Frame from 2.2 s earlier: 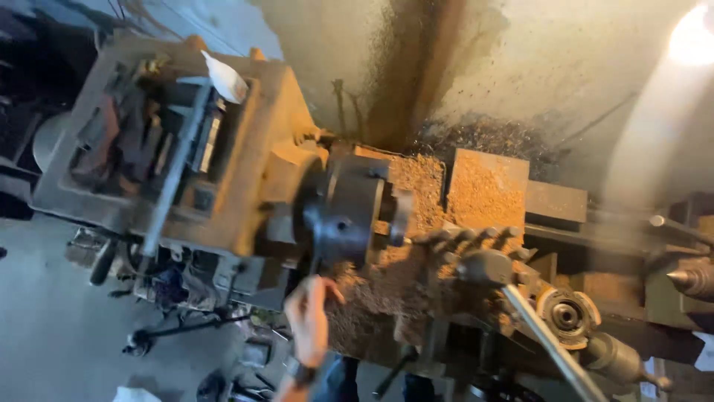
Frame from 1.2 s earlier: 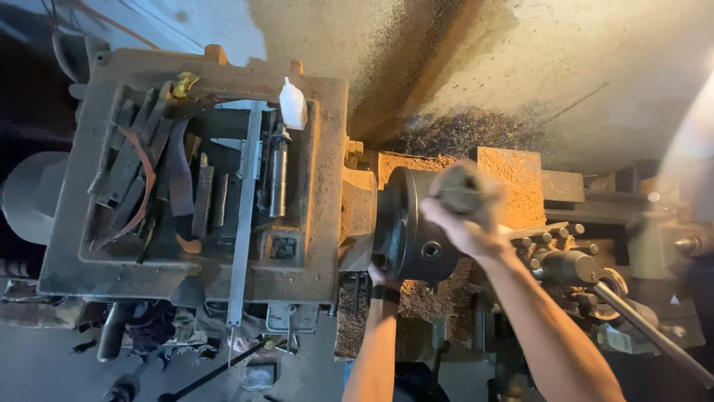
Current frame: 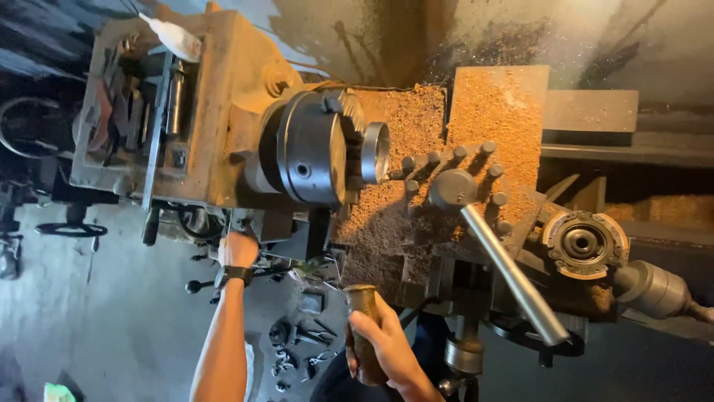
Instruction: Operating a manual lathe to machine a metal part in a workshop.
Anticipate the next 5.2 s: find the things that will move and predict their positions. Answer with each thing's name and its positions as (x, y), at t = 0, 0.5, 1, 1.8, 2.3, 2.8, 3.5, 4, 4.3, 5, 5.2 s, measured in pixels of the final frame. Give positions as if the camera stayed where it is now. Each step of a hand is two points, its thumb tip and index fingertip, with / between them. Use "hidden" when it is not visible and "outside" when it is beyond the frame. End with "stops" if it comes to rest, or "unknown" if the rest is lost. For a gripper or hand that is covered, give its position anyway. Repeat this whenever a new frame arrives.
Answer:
rusty metal cylinder: (366, 333) (375, 341) (381, 339) (385, 330) (337, 244) (279, 91) (269, 98) (318, 316) (334, 346) (357, 347) (358, 346)
round lathe chuck: (317, 148) (317, 148) (317, 148) (320, 153) (297, 149) (359, 159) (352, 158) (320, 152) stops
left hand: (249, 230)/(245, 242) (245, 243)/(232, 227) (316, 251)/(314, 237) (332, 137)/(328, 117) (313, 161)/(321, 148) (327, 183)/(337, 176) (331, 184)/(346, 175) (246, 245)/(231, 242) (251, 244)/(240, 243) (242, 245)/(236, 227) (251, 247)/(230, 232)
right hand: (353, 313)/(350, 304) (360, 324)/(354, 305) (365, 320)/(363, 307) (363, 335)/(371, 314) (315, 255)/(330, 236) (263, 101)/(269, 96) (250, 120)/(254, 111) (306, 297)/(309, 294) (314, 324)/(316, 318) (337, 331)/(339, 320) (337, 331)/(339, 318)

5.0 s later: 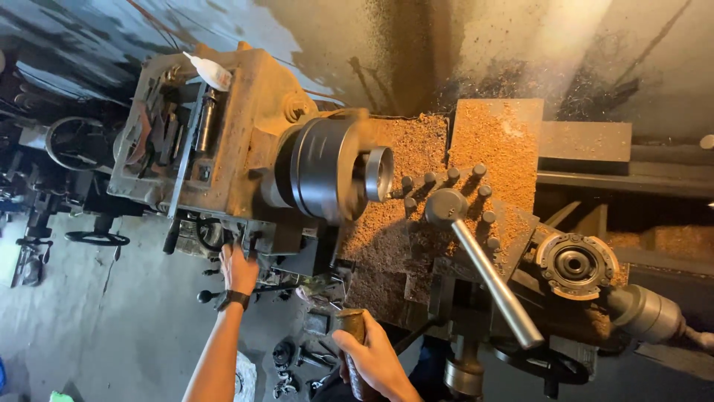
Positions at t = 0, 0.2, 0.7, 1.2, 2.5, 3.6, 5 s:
black carriage handwheel: (543, 364) (543, 364) (543, 364) (543, 364) (570, 333) (528, 349) (524, 351)
left hand: (253, 253)/(249, 236) (261, 254)/(243, 239) (259, 247)/(251, 258) (265, 237)/(247, 246) (451, 376)/(455, 372) (564, 400)/outside (516, 349)/(484, 349)
right hand: (336, 334)/(339, 325) (336, 334)/(339, 323) (340, 337)/(344, 325) (341, 337)/(345, 327) (548, 341)/(550, 314) (542, 369)/(542, 369) (549, 373)/(552, 363)

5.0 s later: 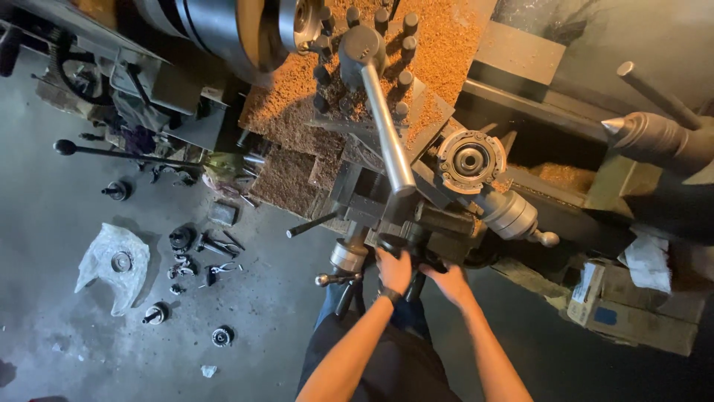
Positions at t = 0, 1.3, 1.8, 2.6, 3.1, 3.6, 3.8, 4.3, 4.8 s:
left hand: (404, 249)/(377, 247) (406, 244)/(376, 237) (403, 242)/(380, 237) (397, 241)/(377, 234) (412, 245)/(396, 252) (403, 241)/(394, 244) (398, 238)/(397, 238) (395, 237)/(395, 245) (360, 270)/(359, 267)
right hand: (424, 268)/(428, 262) (419, 266)/(427, 253) (420, 264)/(428, 263) (429, 267)/(442, 259) (420, 260)/(424, 257) (422, 264)/(431, 252) (432, 266)/(442, 250) (421, 261)/(430, 251) (407, 259)/(433, 264)

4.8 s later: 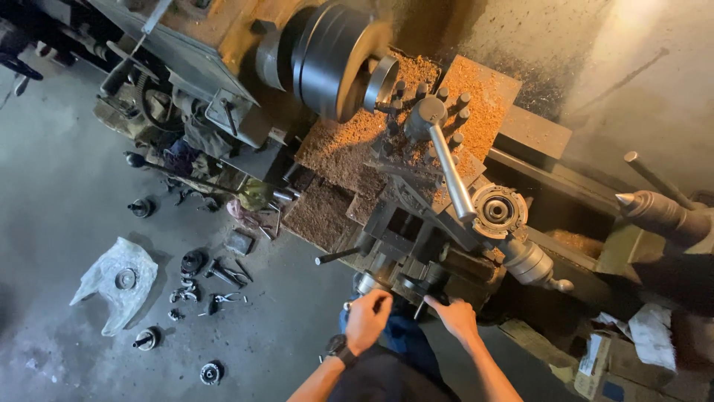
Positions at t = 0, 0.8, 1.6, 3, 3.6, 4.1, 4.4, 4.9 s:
left hand: (390, 299)/(389, 297) (365, 306)/(356, 294) (370, 292)/(376, 300) (372, 286)/(361, 277) (427, 309)/(420, 301) (440, 314)/(428, 307) (440, 315)/(436, 307) (433, 312)/(422, 304)
right hand: (427, 299)/(449, 309) (416, 292)/(441, 300) (411, 286)/(437, 294) (453, 300)/(456, 304) (459, 309)/(458, 302) (460, 305)/(461, 299) (447, 298)/(444, 302) (453, 313)/(444, 306)

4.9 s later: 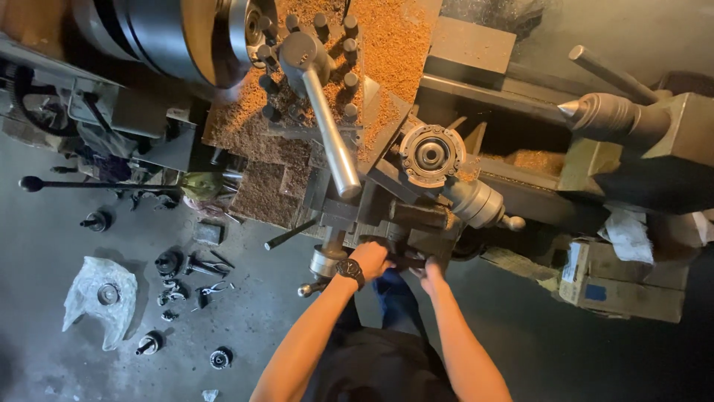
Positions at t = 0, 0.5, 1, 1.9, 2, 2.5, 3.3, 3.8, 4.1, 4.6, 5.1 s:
left hand: (394, 265)/(384, 259) (407, 266)/(397, 258) (408, 270)/(404, 255) (399, 267)/(391, 265) (400, 268)/(395, 267) (395, 269)/(384, 264) (408, 269)/(402, 260) (404, 270)/(401, 258) (386, 267)/(372, 261) (396, 266)/(384, 263) (405, 270)/(398, 263)

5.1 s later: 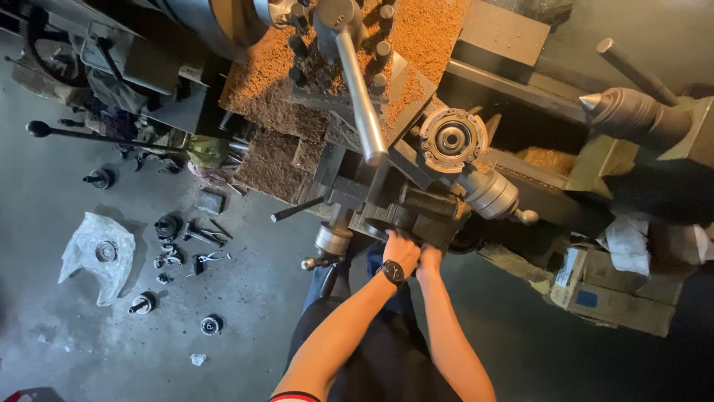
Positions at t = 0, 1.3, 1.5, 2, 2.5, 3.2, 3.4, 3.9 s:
left hand: (412, 255)/(406, 248) (333, 242)/(338, 242) (331, 240)/(336, 242) (372, 243)/(360, 237) (397, 226)/(379, 234) (382, 219)/(376, 230) (399, 229)/(376, 236) (383, 224)/(377, 229)
right hand: (423, 240)/(422, 234) (437, 235)/(430, 232) (432, 243)/(435, 239) (414, 246)/(419, 246) (398, 240)/(407, 236) (405, 243)/(413, 235) stops

